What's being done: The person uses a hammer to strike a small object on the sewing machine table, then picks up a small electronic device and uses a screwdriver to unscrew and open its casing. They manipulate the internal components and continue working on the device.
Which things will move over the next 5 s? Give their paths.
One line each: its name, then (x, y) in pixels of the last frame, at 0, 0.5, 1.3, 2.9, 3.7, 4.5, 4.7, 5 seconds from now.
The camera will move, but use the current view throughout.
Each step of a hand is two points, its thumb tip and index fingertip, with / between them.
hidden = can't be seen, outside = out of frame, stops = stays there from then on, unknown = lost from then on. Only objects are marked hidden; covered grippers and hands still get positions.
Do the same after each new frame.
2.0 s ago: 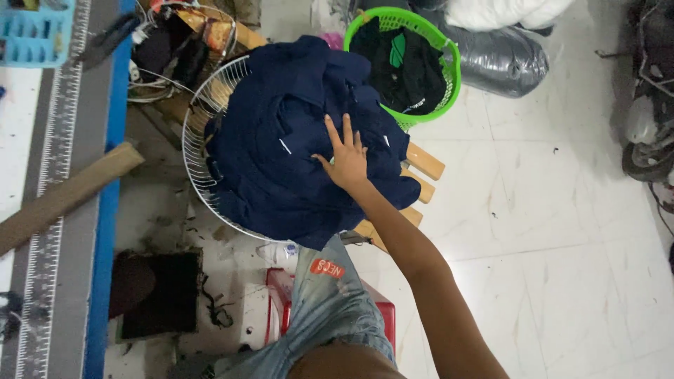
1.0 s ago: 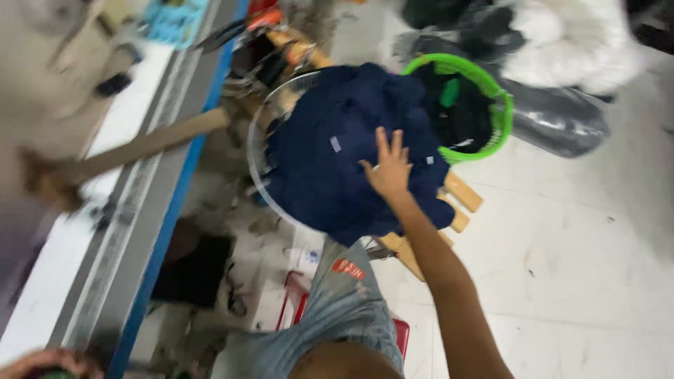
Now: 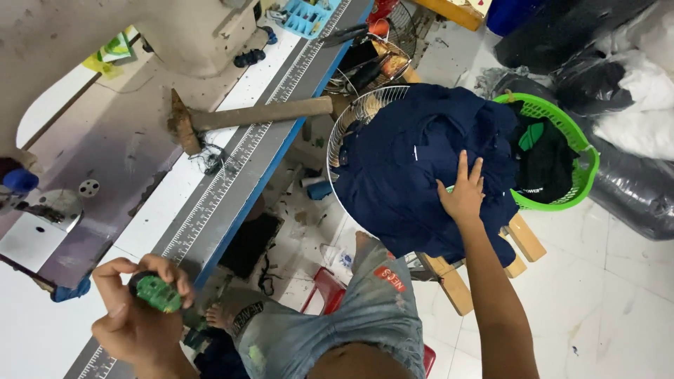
small black electronic device with green circuit board: (156, 293) (170, 262) (166, 267) outside outside outside outside outside
small pointed metal tool: hidden hidden hidden hidden hidden (216, 330) (210, 332) (203, 358)
left hand: (122, 297)/(132, 268) (185, 283)/(136, 256) (170, 276)/(144, 247) outside outside outside outside outside
right hand: (438, 184)/(464, 152) (439, 185)/(464, 152) (438, 189)/(464, 157) (245, 245)/(244, 240) (253, 285)/(257, 283) (232, 328)/(227, 330) (227, 328)/(215, 323) (225, 352)/(231, 355)

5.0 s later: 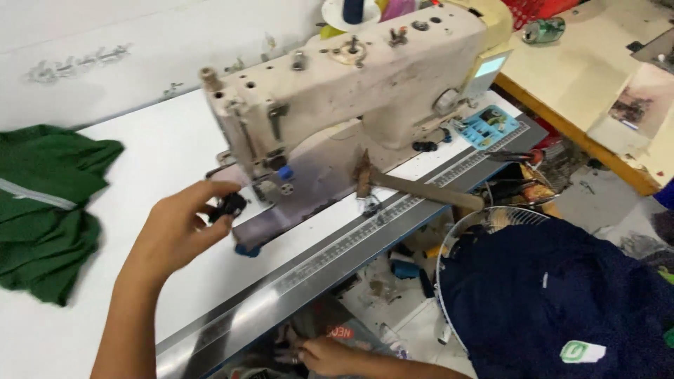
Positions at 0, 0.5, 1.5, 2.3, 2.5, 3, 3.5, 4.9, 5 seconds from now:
small black electronic device with green circuit board: (227, 206) (241, 337) (279, 315) (277, 334) (292, 369) outside (280, 359) (286, 362) (286, 362)
small pointed metal tool: (289, 355) (349, 342) (323, 313) (321, 333) (339, 368) stops
left hand: (222, 228)/(232, 193) (250, 367)/(222, 311) (272, 343)/(255, 320) (275, 356)/(263, 338) (270, 369)/(258, 353) (249, 365)/(251, 365) outside/(256, 355) outside/(261, 356) outside/(259, 357)
right hand: (307, 359)/(309, 364) (327, 356)/(339, 340) (295, 329)/(284, 292) (288, 346)/(283, 312) (308, 373)/(304, 338) outside/(317, 364) (302, 366)/(292, 331) (302, 375)/(295, 336) (302, 373)/(296, 336)

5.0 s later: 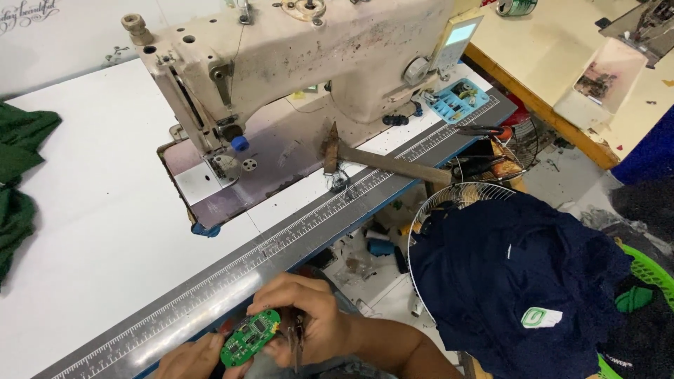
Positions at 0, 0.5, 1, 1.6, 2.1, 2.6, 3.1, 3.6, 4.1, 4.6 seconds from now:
small black electronic device with green circuit board: (251, 337) (248, 339) (250, 348) (251, 348) (263, 365) (265, 367) (262, 364) (262, 363) (262, 366) (267, 368)
small pointed metal tool: (296, 339) (295, 338) (296, 342) (295, 344) (302, 366) (306, 374) stops
left hand: (244, 363)/(226, 333) (238, 362)/(225, 337) (223, 358)/(220, 352) (231, 360)/(222, 350) (218, 359)/(223, 361) (226, 364)/(225, 361) (225, 362)/(230, 354) (227, 361)/(232, 355) (229, 368)/(230, 360) (236, 367)/(238, 360)
right hand: (260, 346)/(256, 310) (260, 347)/(253, 311) (263, 357)/(253, 316) (261, 357)/(254, 318) (264, 372)/(266, 349) (276, 362)/(278, 356) (271, 374)/(273, 349) (271, 371)/(272, 348) (270, 368)/(268, 350) (265, 374)/(271, 349)

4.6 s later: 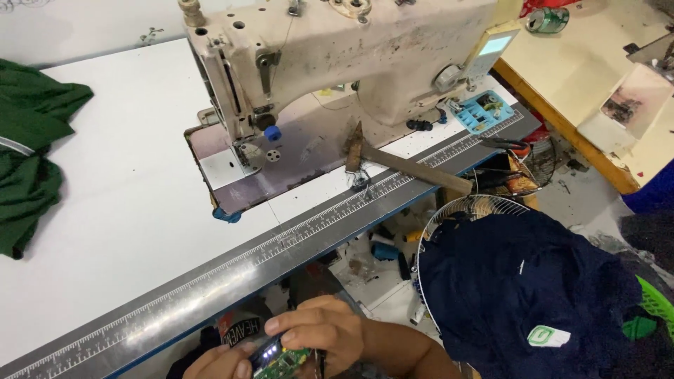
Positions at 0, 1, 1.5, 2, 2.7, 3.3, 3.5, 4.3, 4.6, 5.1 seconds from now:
small black electronic device with green circuit board: (278, 360) (269, 355) (222, 352) outside (206, 373) (197, 366) (199, 366) (219, 353) (195, 349) (204, 361)
small pointed metal tool: (319, 365) (306, 354) (276, 357) (228, 360) (225, 356) (209, 361) (208, 359) (249, 329) (264, 318) (253, 356)
left hand: (243, 358)/(245, 351) (235, 352)/(248, 341) (217, 347)/(216, 328) (168, 373)/(195, 346) (197, 371)/(209, 340) (179, 369)/(190, 349) (183, 370)/(194, 350) (227, 333)/(236, 352) (176, 346)/(208, 317) (193, 360)/(215, 336)
right hand: (283, 364)/(291, 340) (274, 365)/(283, 324) outside/(253, 323) (241, 359)/(252, 336) (245, 352)/(255, 339) (237, 342)/(242, 340) (229, 338)/(236, 336) (261, 329)/(272, 326) (275, 331)/(268, 323) (260, 371)/(236, 364)

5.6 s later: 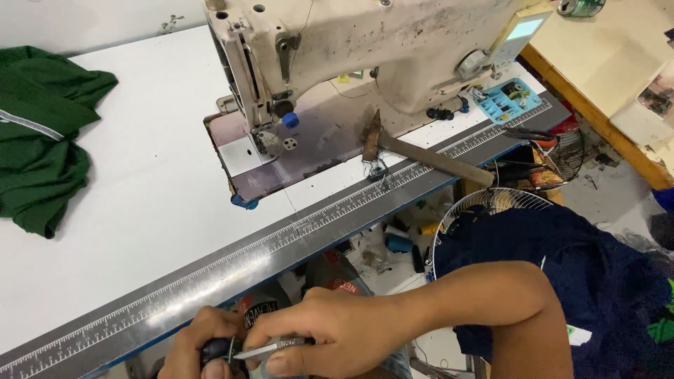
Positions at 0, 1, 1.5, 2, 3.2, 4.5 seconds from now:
small black electronic device with green circuit board: (223, 353) (197, 329) (207, 279) (176, 324) (214, 360) (229, 344)
small pointed metal tool: (272, 348) (229, 339) hidden hidden (255, 367) (271, 342)
left hand: (218, 344)/(229, 331) (192, 330)/(202, 310) (198, 268)/(214, 288) (164, 323)/(194, 306) (221, 351)/(225, 348) (224, 354)/(223, 339)
right hand: (277, 359)/(256, 362) (254, 349)/(233, 338) (242, 260)/(221, 249) (273, 337)/(242, 331) (284, 366)/(253, 375) (274, 350)/(270, 349)

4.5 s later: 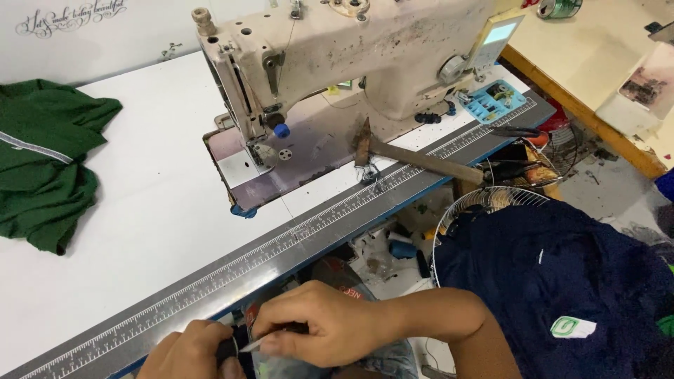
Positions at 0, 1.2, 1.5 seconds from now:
small black electronic device with green circuit board: (231, 348) (245, 337) (238, 327)
small pointed metal tool: (265, 339) (258, 337) (252, 331)
left hand: (226, 358)/(225, 343) (237, 353)/(240, 326) (234, 333)/(234, 317)
right hand: (268, 347)/(265, 346) (257, 336)/(267, 330) (264, 306)/(279, 320)

